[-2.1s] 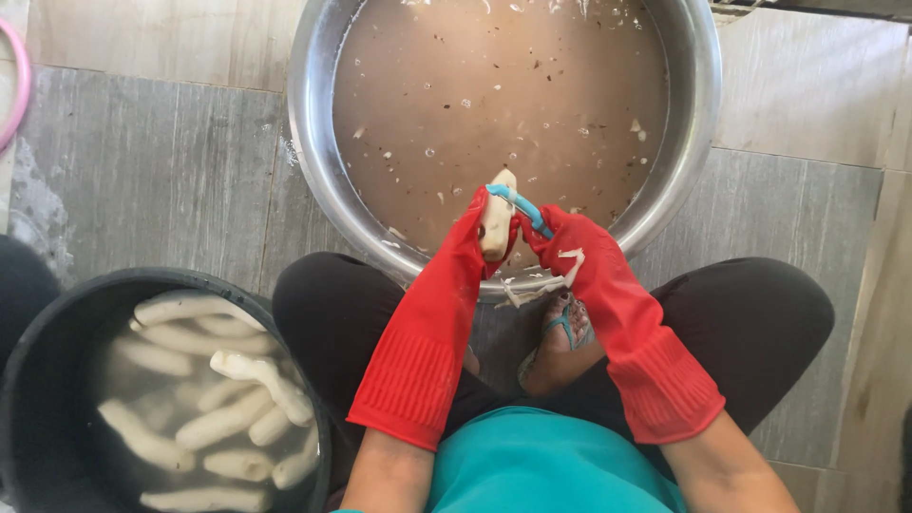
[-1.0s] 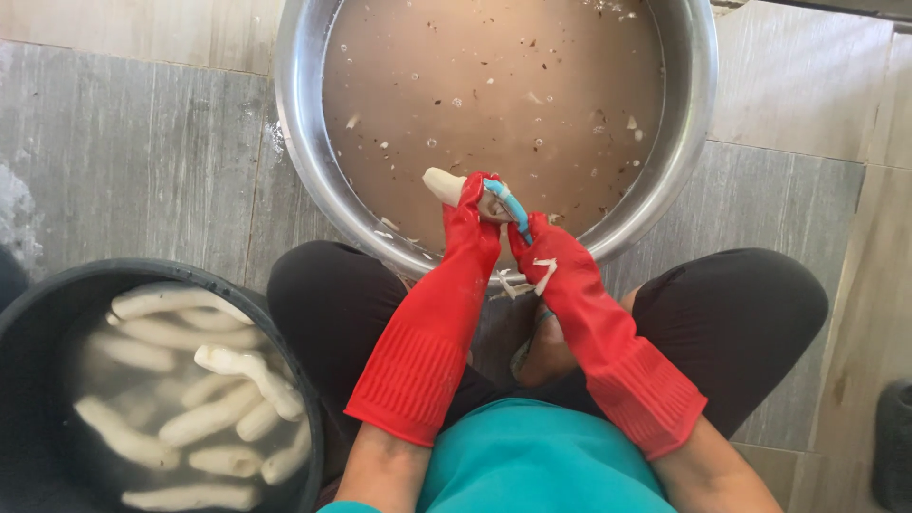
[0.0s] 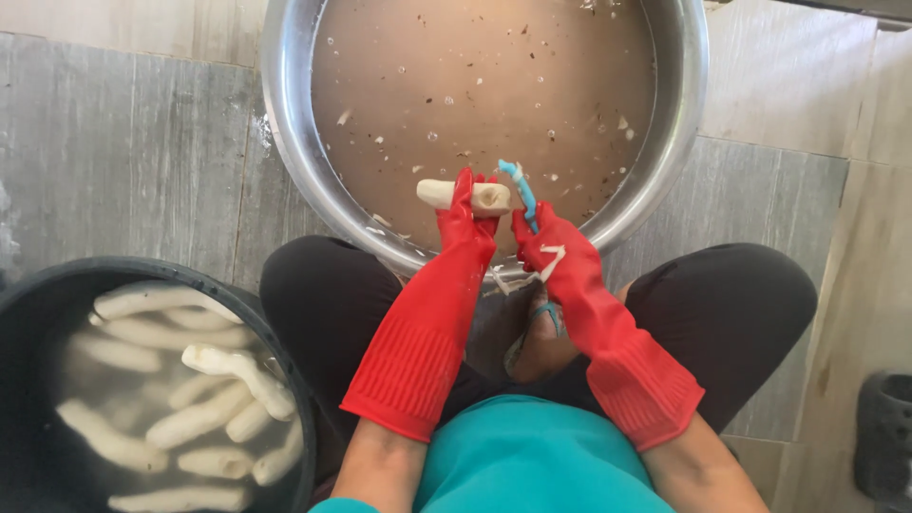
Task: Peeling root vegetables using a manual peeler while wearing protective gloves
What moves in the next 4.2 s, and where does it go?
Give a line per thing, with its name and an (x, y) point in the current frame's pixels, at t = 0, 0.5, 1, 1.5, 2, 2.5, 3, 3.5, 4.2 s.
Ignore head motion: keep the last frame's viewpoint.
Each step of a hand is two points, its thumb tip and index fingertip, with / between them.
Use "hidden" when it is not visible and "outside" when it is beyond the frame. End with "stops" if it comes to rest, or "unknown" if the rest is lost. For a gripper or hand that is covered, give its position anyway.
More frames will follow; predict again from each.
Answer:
blue vegetable peeler: (526, 195) (529, 189) (514, 199) (514, 194) (505, 203) (527, 212) (508, 206) (508, 200) (513, 199)
left hand: (464, 173)/(454, 177) (463, 173)/(466, 184) (457, 176)/(470, 189) (449, 176)/(469, 187) (442, 171)/(461, 189) (435, 177)/(454, 183) (460, 171)/(469, 169) (437, 177)/(461, 172) (441, 174)/(474, 171)
right hand: (508, 215)/(522, 231) (511, 217)/(525, 229) (507, 223)/(520, 225) (501, 218)/(506, 227) (491, 225)/(512, 220) (508, 225)/(505, 235) (495, 225)/(513, 232) (491, 232)/(506, 231) (501, 223)/(518, 229)

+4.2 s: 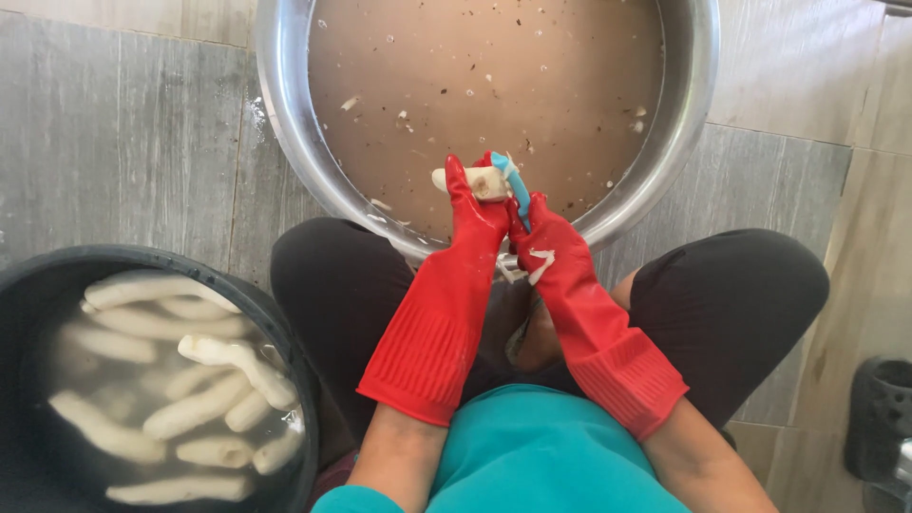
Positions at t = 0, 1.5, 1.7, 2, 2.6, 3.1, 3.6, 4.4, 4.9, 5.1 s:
blue vegetable peeler: (519, 191) (515, 199) (530, 176) (546, 168) (519, 171) (518, 159) (527, 155) (506, 186) (522, 173) (511, 187)
slender white root vegetable: (470, 182) (494, 176) (499, 184) (472, 168) (459, 186) (495, 182) (494, 187) (489, 182) (489, 170) (489, 162)
left hand: (444, 164)/(479, 161) (479, 160)/(503, 167) (498, 139)/(507, 154) (494, 165)/(468, 154) (471, 172)/(444, 165) (482, 151)/(507, 176) (500, 159)/(507, 183) (475, 154)/(493, 164) (483, 136)/(499, 151) (478, 140)/(495, 136)
right hand: (507, 216)/(523, 222) (528, 235)/(532, 226) (532, 219)/(535, 213) (536, 193)/(548, 187) (521, 178)/(522, 171) (513, 190)/(523, 189) (526, 194)/(530, 187) (514, 215)/(518, 212) (516, 210)/(519, 216) (520, 219)/(524, 218)

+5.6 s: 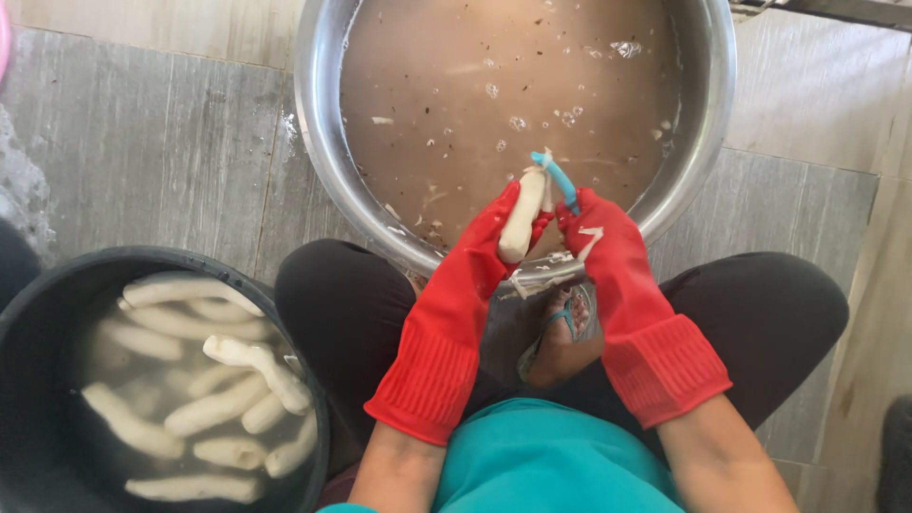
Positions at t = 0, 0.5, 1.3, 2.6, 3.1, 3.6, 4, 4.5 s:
blue vegetable peeler: (561, 181) (532, 219) (522, 225) (571, 176) (554, 236) (575, 158) (546, 181) (525, 208)
slender white root vegetable: (522, 215) (503, 195) (507, 193) (527, 196) (462, 226) (513, 196) (510, 189) (494, 185)
left hand: (522, 179)/(546, 197) (487, 171)/(517, 174) (505, 177)/(518, 187) (529, 184)/(539, 190) (483, 231)/(460, 224) (510, 192)/(513, 196) (505, 180)/(518, 181) (489, 191)/(502, 185)
right hand: (557, 211)/(570, 212) (540, 248)/(545, 247) (523, 255)/(531, 254) (564, 208)/(571, 214) (559, 247)/(563, 247) (562, 182)/(558, 185) (547, 210)/(553, 207) (529, 228)/(535, 227)

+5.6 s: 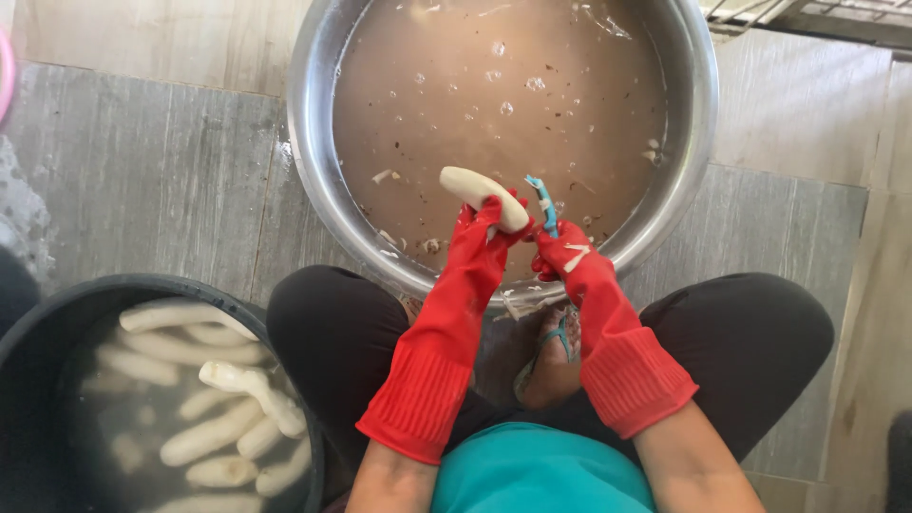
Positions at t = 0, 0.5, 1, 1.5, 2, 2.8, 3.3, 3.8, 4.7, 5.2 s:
blue vegetable peeler: (547, 208) (532, 196) (555, 180) (543, 192) (577, 174) (552, 191) (547, 188) (550, 203) (532, 201) (533, 221)
slender white root vegetable: (483, 198) (505, 206) (513, 217) (504, 221) (525, 236) (517, 209) (505, 207) (497, 198) (469, 209) (471, 217)
left hand: (488, 195)/(480, 186) (488, 199)/(496, 194) (499, 205)/(512, 199) (487, 209)/(502, 216) (513, 212)/(514, 224) (532, 217)/(510, 198) (519, 222)/(496, 191) (509, 199)/(496, 180) (459, 193)/(466, 195) (458, 201)/(467, 203)
right hand: (536, 227)/(531, 232) (535, 223)/(540, 220) (543, 212)/(553, 214) (545, 218)/(553, 220) (553, 175)/(533, 179) (544, 216)/(552, 226) (538, 213)/(540, 224) (544, 234)/(551, 240) (521, 230)/(529, 233) (518, 241)/(520, 244)

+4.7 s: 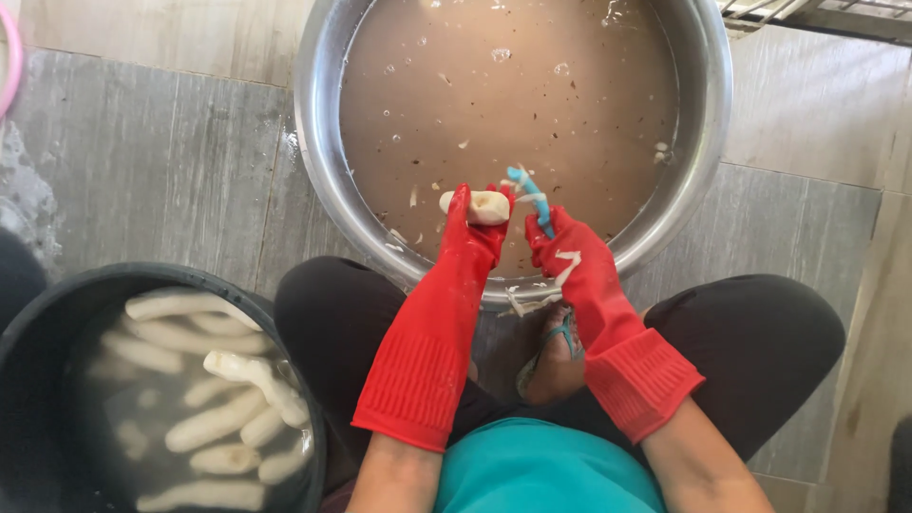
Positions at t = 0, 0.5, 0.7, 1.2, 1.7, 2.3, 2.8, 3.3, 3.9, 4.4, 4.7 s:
blue vegetable peeler: (539, 202) (538, 221) (559, 230) (523, 187) (532, 190) (502, 214) (506, 215) (499, 224) (547, 199) (520, 210) (554, 206)
slender white root vegetable: (475, 207) (476, 215) (445, 219) (493, 227) (503, 235) (473, 223) (483, 223) (490, 220) (507, 222) (498, 227) (477, 172)
left hand: (465, 191)/(472, 192) (463, 199)/(472, 200) (471, 219)/(436, 214) (486, 217)/(484, 210) (521, 242)/(507, 220) (492, 240)/(479, 218) (509, 243)/(504, 226) (509, 245)/(497, 225) (495, 255)/(496, 218) (492, 245)/(489, 236) (485, 211)/(459, 165)
right hand: (527, 230)/(534, 234) (522, 240)/(525, 243) (541, 249)/(558, 242) (509, 191)/(504, 180) (514, 201)/(508, 194) (501, 236)/(504, 230) (509, 235)/(520, 231) (507, 242)/(508, 232) (525, 212)/(530, 205) (523, 231)/(522, 223) (543, 232)/(545, 235)

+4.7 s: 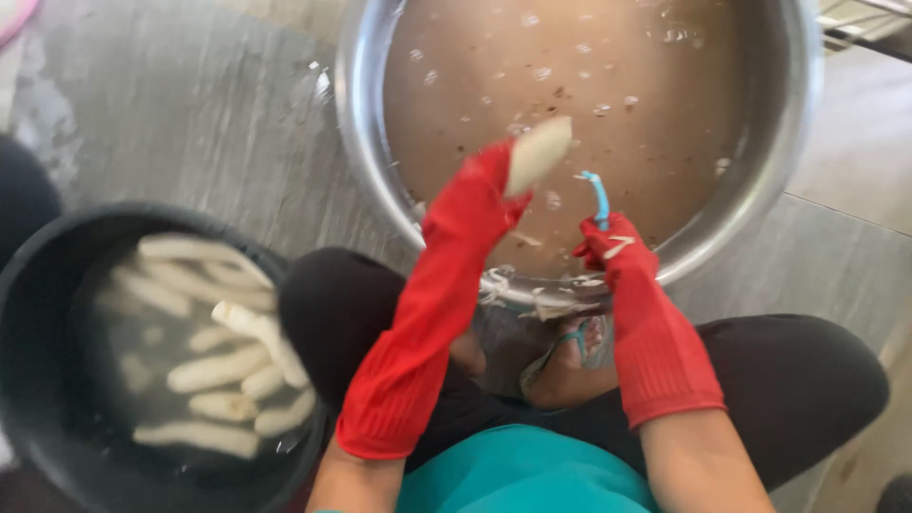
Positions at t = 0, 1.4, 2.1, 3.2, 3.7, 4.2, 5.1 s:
blue vegetable peeler: (600, 200) (671, 148) (597, 111) (589, 253) (564, 240) (613, 174) (550, 147)
stubby pale root vegetable with brown specks: hidden hidden hidden (546, 250) (538, 219) (532, 196) (519, 151)
left hand: (537, 198)/(517, 144) (385, 18)/(384, 12) (551, 183)/(539, 168) (543, 213)/(506, 206) (511, 178)/(503, 219) (501, 196)/(504, 223) (501, 126)/(511, 133)
right hand: (584, 225)/(584, 228) (648, 153)/(653, 163) (583, 130)/(588, 145) (575, 206)/(583, 221) (556, 201)/(557, 223) (612, 179)/(617, 182) (549, 171)/(561, 167)

